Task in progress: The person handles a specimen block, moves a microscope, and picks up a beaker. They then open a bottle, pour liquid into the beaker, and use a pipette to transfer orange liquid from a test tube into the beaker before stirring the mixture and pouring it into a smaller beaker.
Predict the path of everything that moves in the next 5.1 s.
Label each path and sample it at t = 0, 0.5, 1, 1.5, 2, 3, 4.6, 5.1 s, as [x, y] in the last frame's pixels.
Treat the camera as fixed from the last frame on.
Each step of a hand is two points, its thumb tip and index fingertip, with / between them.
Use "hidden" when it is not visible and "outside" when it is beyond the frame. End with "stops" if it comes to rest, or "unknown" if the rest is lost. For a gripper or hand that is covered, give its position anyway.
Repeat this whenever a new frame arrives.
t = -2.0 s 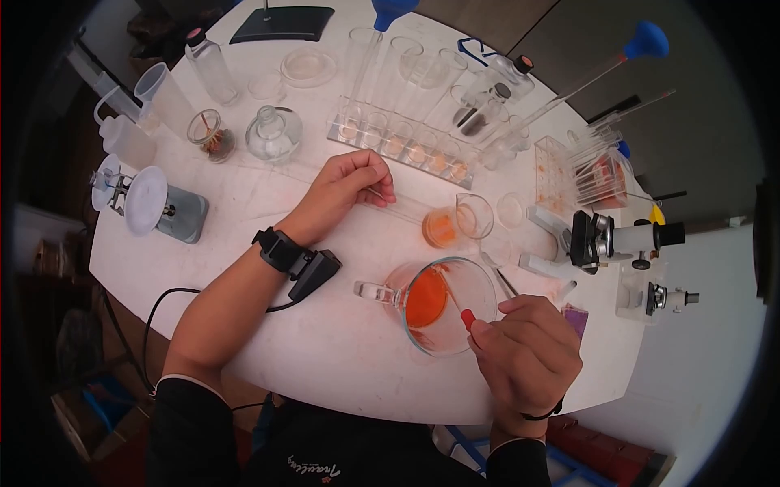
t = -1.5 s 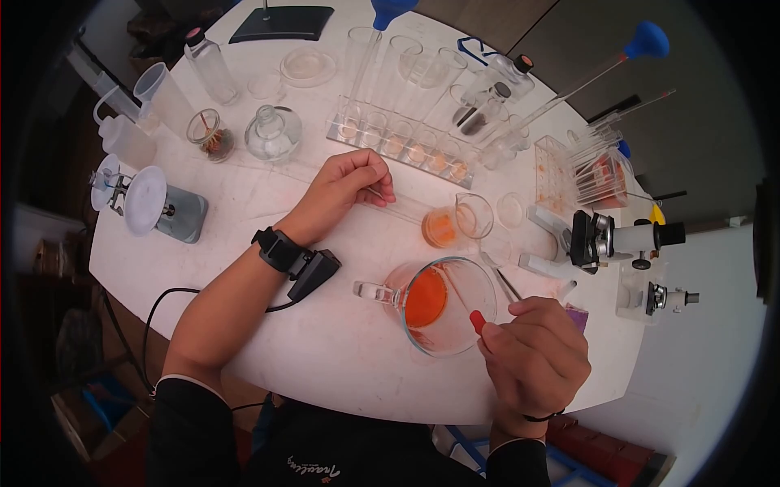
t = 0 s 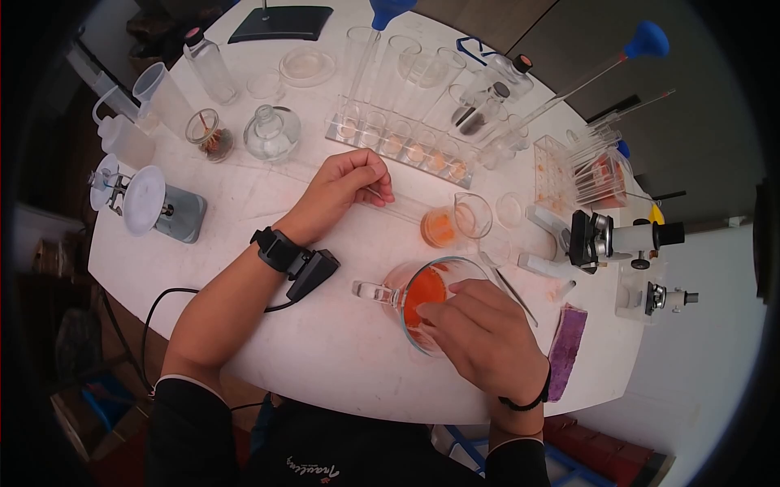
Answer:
glass dropper with red rubber bulb: [420, 309] [464, 314] [564, 264] [532, 239] [524, 239] [522, 237] [507, 228] [505, 226]
right hand: [443, 330]/[436, 312] [474, 337]/[491, 313] [592, 296]/[614, 273] [555, 258]/[570, 242] [549, 256]/[562, 247] [542, 252]/[554, 241] [525, 243]/[538, 231] [525, 239]/[537, 229]

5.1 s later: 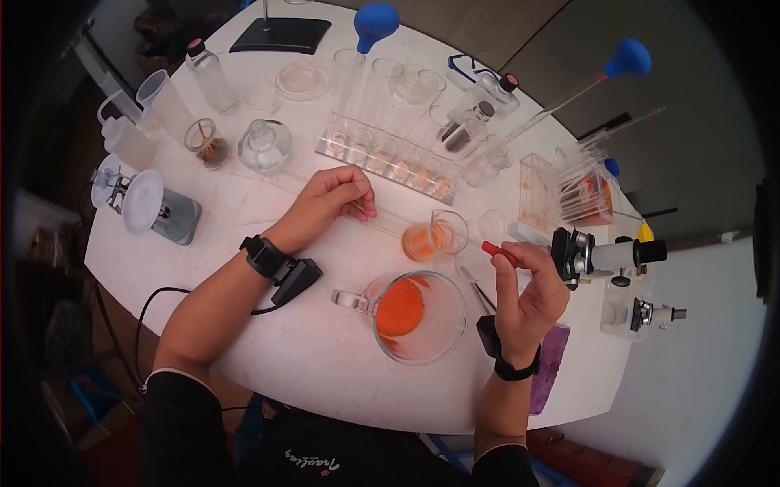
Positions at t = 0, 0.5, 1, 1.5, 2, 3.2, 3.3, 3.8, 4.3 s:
glass dropper with red rubber bulb: [478, 243] [490, 254] [510, 258] [541, 282] [419, 327] [537, 328] [555, 302] [505, 258] [491, 253]
left hand: [364, 183]/[366, 198] [363, 183]/[365, 197] [354, 174]/[358, 187] [351, 173]/[355, 186] [348, 171]/[354, 186] [350, 175]/[354, 189] [354, 176]/[357, 190] stops
right hand: [497, 256]/[508, 247] [513, 269]/[525, 261] [528, 267]/[538, 258] [560, 296]/[577, 281] [424, 335]/[426, 328] [563, 359]/[586, 331] [582, 338]/[598, 312] [526, 278]/[542, 266] [514, 267]/[525, 259]

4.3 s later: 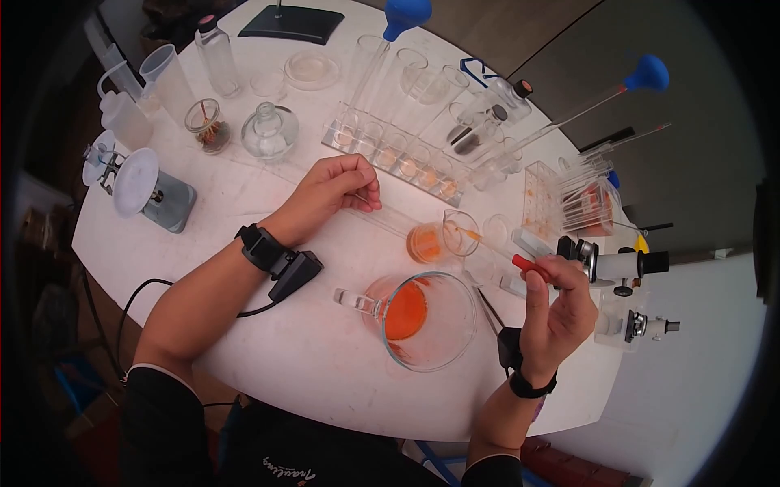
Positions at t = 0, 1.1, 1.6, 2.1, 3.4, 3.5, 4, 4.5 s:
glass dropper with red rubber bulb: [506, 256] [411, 341] [411, 335] [468, 340] [512, 315] [496, 332] [426, 325] [418, 320]
right hand: [529, 271]/[540, 263] [424, 363]/[429, 342] [430, 354]/[423, 336] [471, 369]/[506, 344] [539, 334]/[563, 316] [519, 347]/[550, 327] [452, 337]/[463, 321] [434, 332]/[437, 320]

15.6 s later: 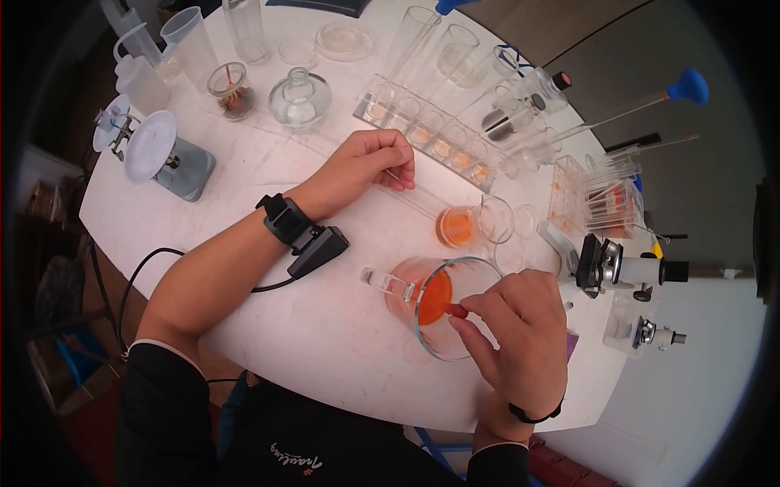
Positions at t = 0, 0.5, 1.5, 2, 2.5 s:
glass dropper with red rubber bulb: [451, 308] [453, 292] [456, 288] [448, 294] [453, 289]
right hand: [463, 321]/[479, 312] [481, 308]/[494, 297] [473, 303]/[486, 295] [470, 307]/[484, 299] [469, 307]/[483, 301]

